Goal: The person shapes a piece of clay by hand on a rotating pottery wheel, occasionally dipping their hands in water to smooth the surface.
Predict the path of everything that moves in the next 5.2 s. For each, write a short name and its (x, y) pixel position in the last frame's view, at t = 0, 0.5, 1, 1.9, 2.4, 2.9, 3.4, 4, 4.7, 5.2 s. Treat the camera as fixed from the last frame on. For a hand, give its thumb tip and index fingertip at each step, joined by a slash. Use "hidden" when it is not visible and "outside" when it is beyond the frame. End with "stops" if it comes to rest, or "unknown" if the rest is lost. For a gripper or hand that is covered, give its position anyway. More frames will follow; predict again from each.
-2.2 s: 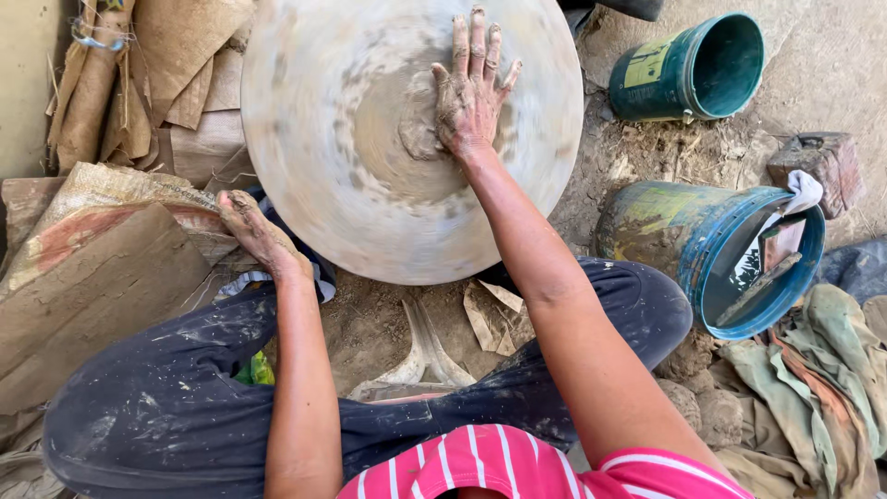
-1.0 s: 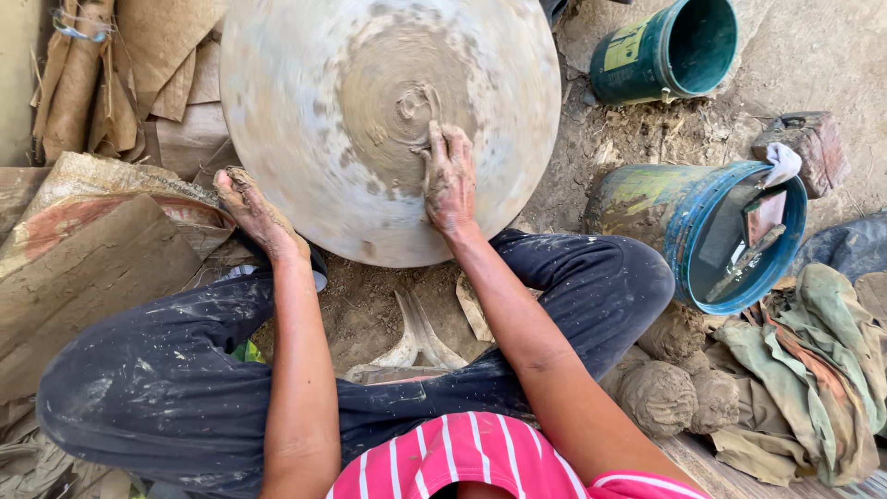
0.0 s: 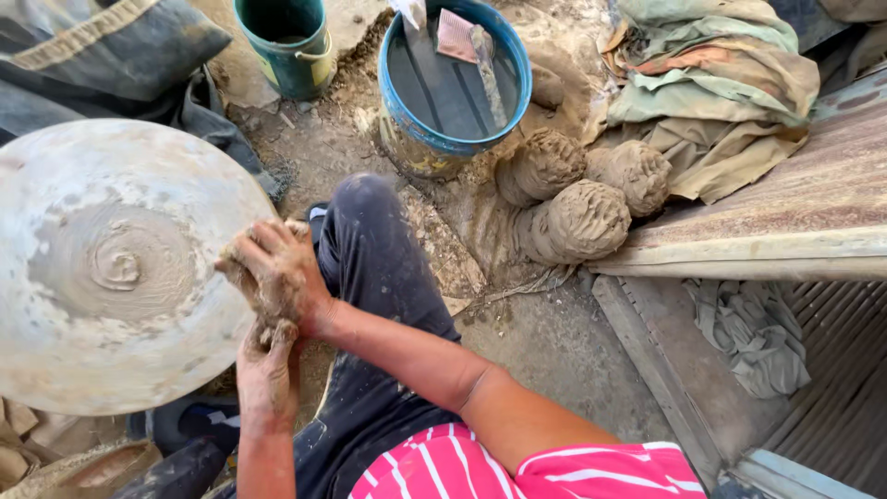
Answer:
left hand: (289, 324)/(281, 298) (265, 338)/(261, 328) (158, 347)/(199, 273) (276, 213)/(258, 207) (382, 179)/(345, 138) (155, 311)/(108, 309) (121, 379)/(67, 389) outside outside outside
right hand: (216, 269)/(231, 258) (193, 289)/(205, 280) (204, 298)/(173, 266) (517, 168)/(522, 161) (453, 161)/(452, 155) (546, 138)/(590, 116) (504, 182)/(511, 172) (284, 260)/(275, 246) outside outside

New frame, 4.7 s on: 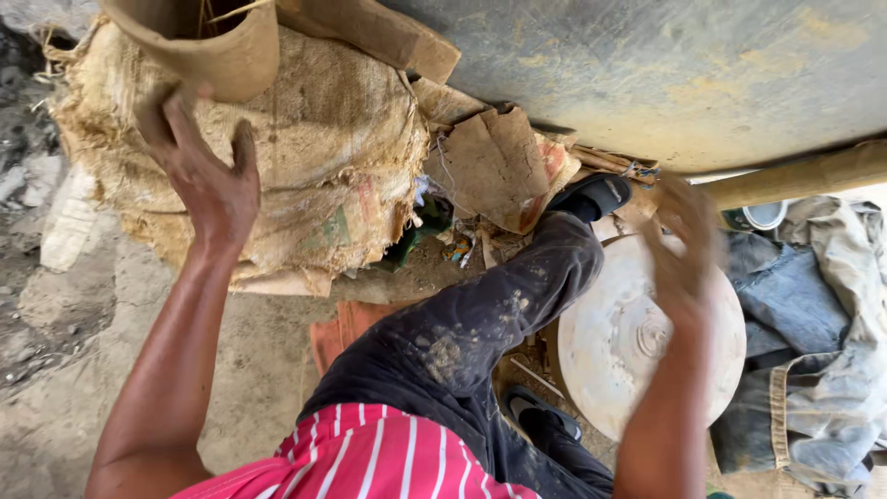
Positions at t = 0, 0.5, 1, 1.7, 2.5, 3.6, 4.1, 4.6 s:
folded brown sack piece: (369, 32) (356, 25) (563, 95) (626, 163) (515, 217) (424, 110) (409, 90) (424, 79)
left hand: (244, 129)/(195, 94) (280, 163)/(250, 133) (267, 159)/(249, 130) (499, 226)/(489, 223) (453, 246)/(456, 255) (407, 220)/(398, 207) (446, 204)/(433, 186) (434, 196)/(414, 179)
right hand: (627, 221)/(661, 175) (394, 64)/(419, 11) (592, 139)/(630, 107) (613, 178)/(656, 145) (542, 226)/(554, 220) (442, 138)/(448, 141) (419, 103)/(406, 75) (502, 139)/(495, 105)

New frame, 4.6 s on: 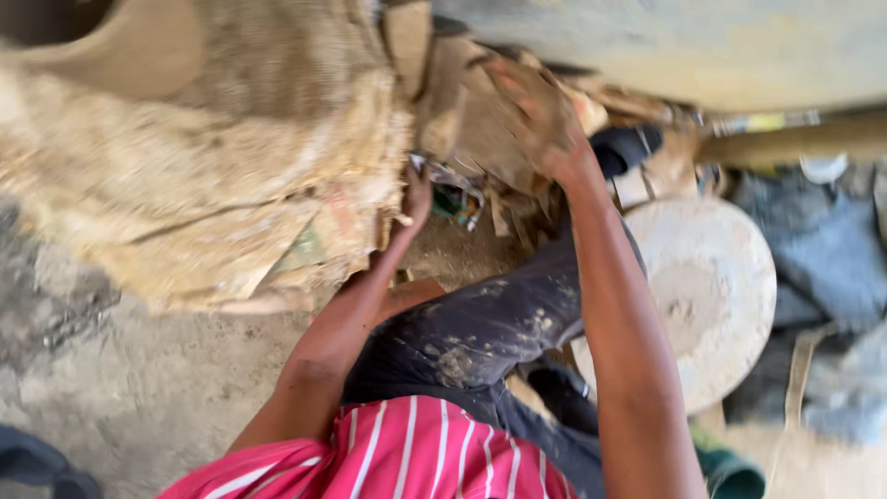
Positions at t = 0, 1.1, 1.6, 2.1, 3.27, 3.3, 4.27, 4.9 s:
white woven sack square: hidden hidden hidden hidden (553, 210) (553, 210) (618, 186) (766, 225)
clay pot holding sticks: (97, 39) (177, 31) (147, 34) (115, 38) (103, 62) (102, 62) hidden hidden
frayed tan sack sheets: (222, 132) (222, 132) (227, 101) (383, 41) (325, 88) (327, 94) (358, 114) hidden
left hand: (432, 164)/(408, 144) (126, 75)/(87, 4) unknown
right hand: (505, 114)/(495, 69) (299, 267)/(259, 166) (272, 174)/(248, 155) (543, 69)/(496, 45) (392, 163)/(372, 134) (389, 176)/(372, 146) (730, 397)/(765, 376) (678, 459)/(702, 454)

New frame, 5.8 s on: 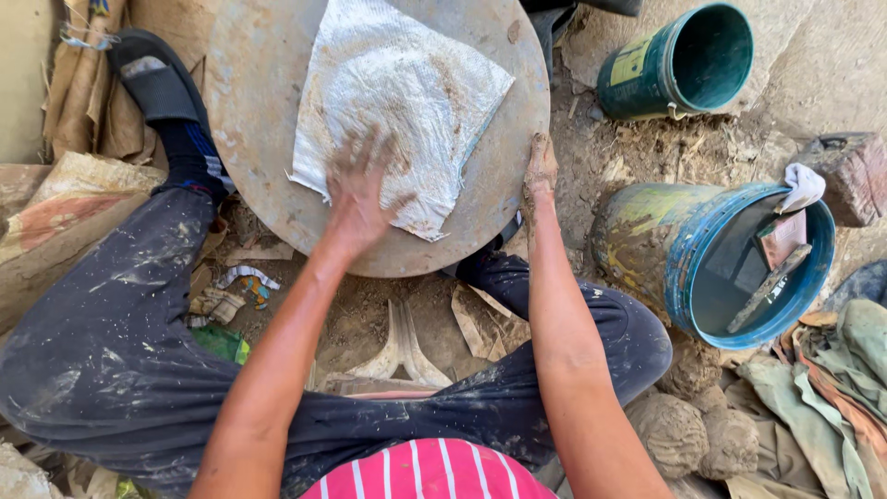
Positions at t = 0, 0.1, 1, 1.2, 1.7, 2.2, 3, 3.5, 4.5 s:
large lump of clay: (668, 434) (668, 434) (668, 434) (668, 434) (668, 434) (668, 434) (652, 424) (648, 419) outside
white woven sack square: (392, 114) (395, 110) (388, 74) (381, 84) (400, 71) (394, 92) (386, 121) stops
left hand: (421, 212)/(397, 139) (395, 174)/(369, 111) (395, 160)/(327, 85) (396, 162)/(331, 88) (398, 155)/(329, 75) unknown
right hand: (541, 133)/(536, 129) (540, 138)/(535, 134) (341, 75)/(358, 4) (347, 48)/outside (350, 77)/(366, 11) (695, 347)/(717, 304) (682, 437)/(654, 422) (684, 450)/(668, 442) outside

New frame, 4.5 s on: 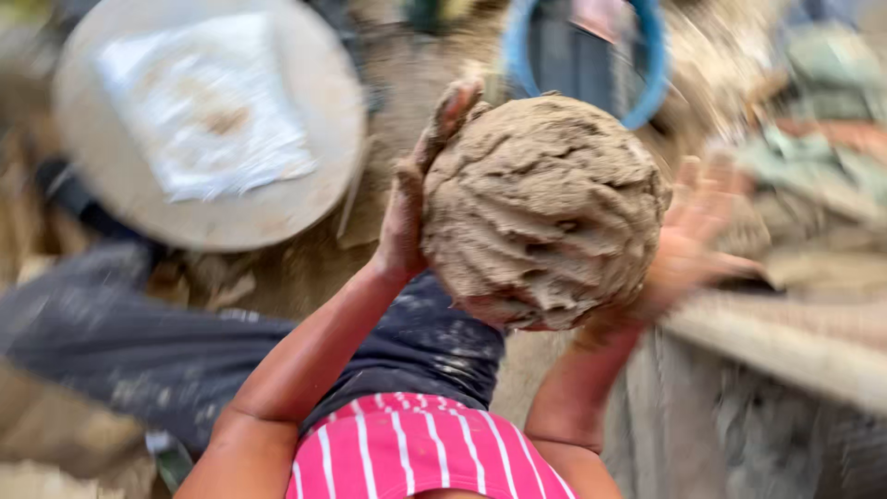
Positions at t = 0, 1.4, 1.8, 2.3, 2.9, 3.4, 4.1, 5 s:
round pottery wheel: (209, 111) (209, 111) (259, 142) (276, 138) (280, 163) (271, 144) (244, 139) (226, 125)
large lump of clay: (543, 212) (191, 100) (187, 119) (172, 112) (195, 127) (187, 97) (212, 111) (190, 105)
left hand: (408, 179)/(456, 126) (161, 130)/(149, 118) (152, 209)/(140, 220) (285, 241)/(295, 246) (227, 256)/(239, 264) (203, 247)/(215, 259) (178, 89)/(132, 56) (151, 101)/(138, 84)
right hand: (677, 251)/(654, 188) outside (134, 71)/(107, 35) (152, 63)/(138, 27) (148, 52)/(125, 4) (158, 82)/(140, 30) (223, 63)/(220, 40) (120, 73)/(106, 24)

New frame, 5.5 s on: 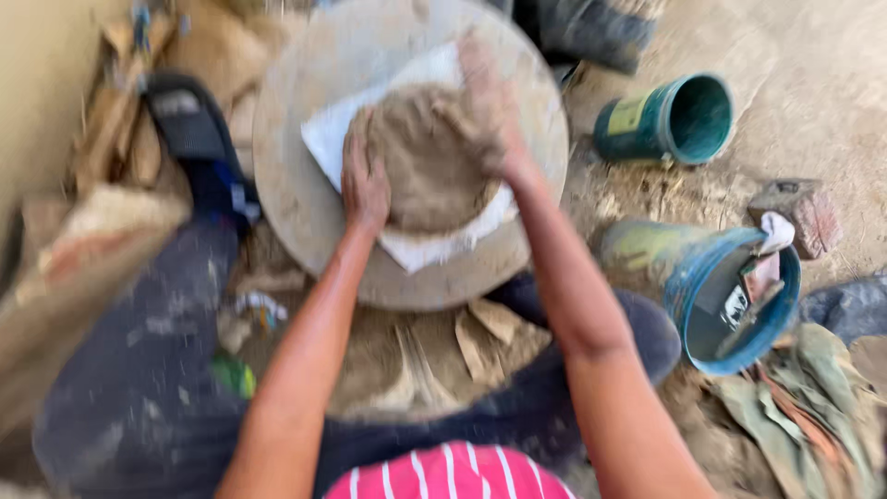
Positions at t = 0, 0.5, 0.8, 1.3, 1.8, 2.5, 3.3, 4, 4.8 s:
round pottery wheel: (410, 152) (410, 140) (409, 160) (411, 151) (419, 132) (422, 146) (422, 143) (412, 150) (421, 165)
large lump of clay: (427, 157) (423, 140) (419, 165) (420, 160) (428, 146) (430, 166) (433, 154) (425, 162) (431, 180)
left hand: (376, 145)/(367, 110) (388, 159)/(354, 128) (371, 155)/(331, 109) (384, 163)/(374, 118) (385, 121)/(364, 76) (391, 162)/(369, 120) (399, 145)/(383, 102) (396, 146)/(386, 107) (395, 126)/(395, 87)
right hand: (428, 114)/(453, 42) (455, 114)/(445, 64) (434, 165)/(468, 90) (429, 158)/(461, 93) (443, 134)/(459, 76) (440, 128)/(438, 73) (452, 116)/(448, 72) (432, 153)/(453, 79) (427, 134)/(430, 59)

